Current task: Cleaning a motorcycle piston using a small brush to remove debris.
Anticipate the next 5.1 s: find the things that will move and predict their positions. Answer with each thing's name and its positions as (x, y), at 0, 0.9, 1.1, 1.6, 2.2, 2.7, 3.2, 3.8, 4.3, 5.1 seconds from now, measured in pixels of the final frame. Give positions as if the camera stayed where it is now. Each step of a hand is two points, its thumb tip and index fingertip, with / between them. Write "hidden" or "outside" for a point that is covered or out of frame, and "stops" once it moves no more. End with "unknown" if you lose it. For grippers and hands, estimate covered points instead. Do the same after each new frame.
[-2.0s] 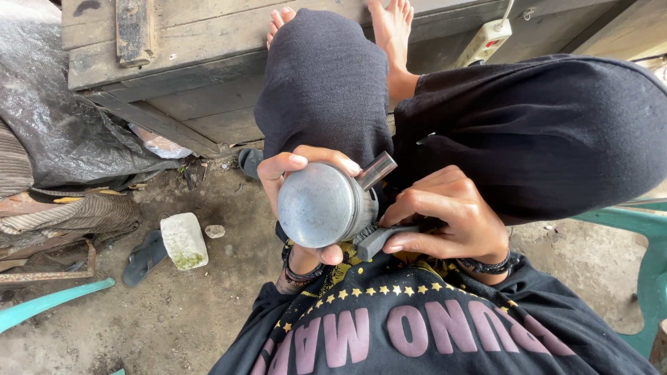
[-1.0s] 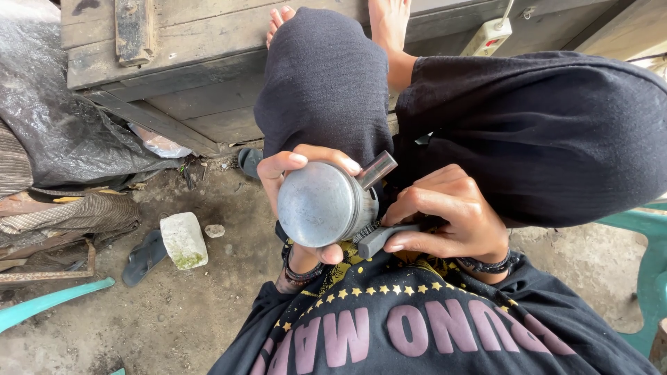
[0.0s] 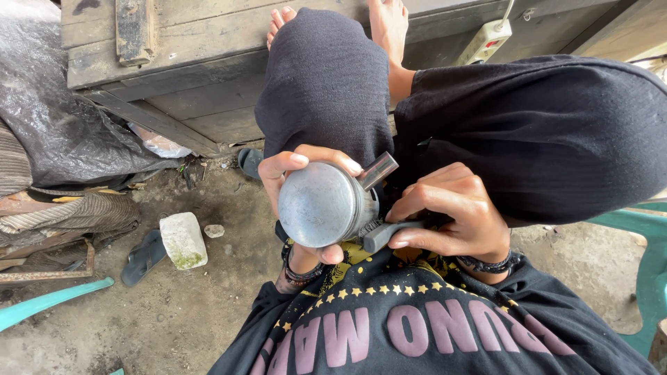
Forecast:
small gray brush: (379, 235) (381, 235) (382, 213) (386, 196) (418, 188) (395, 196) (370, 198) (415, 194) (382, 201) (379, 204)
left hand: (342, 259)/(300, 160) (340, 256)/(301, 154) (343, 263)/(298, 164) (352, 252)/(307, 161) (369, 254)/(307, 153) (372, 251)/(301, 151) (367, 250)/(302, 151) (364, 253)/(310, 156) (367, 254)/(311, 158) (365, 261)/(309, 160)
right hand: (388, 247)/(400, 224) (387, 242)/(392, 222) (400, 223)/(405, 199) (397, 191)/(418, 183) (419, 192)/(435, 178) (414, 195)/(422, 181) (399, 192)/(397, 179) (418, 201)/(438, 181) (401, 194)/(418, 186) (411, 202)/(406, 195)

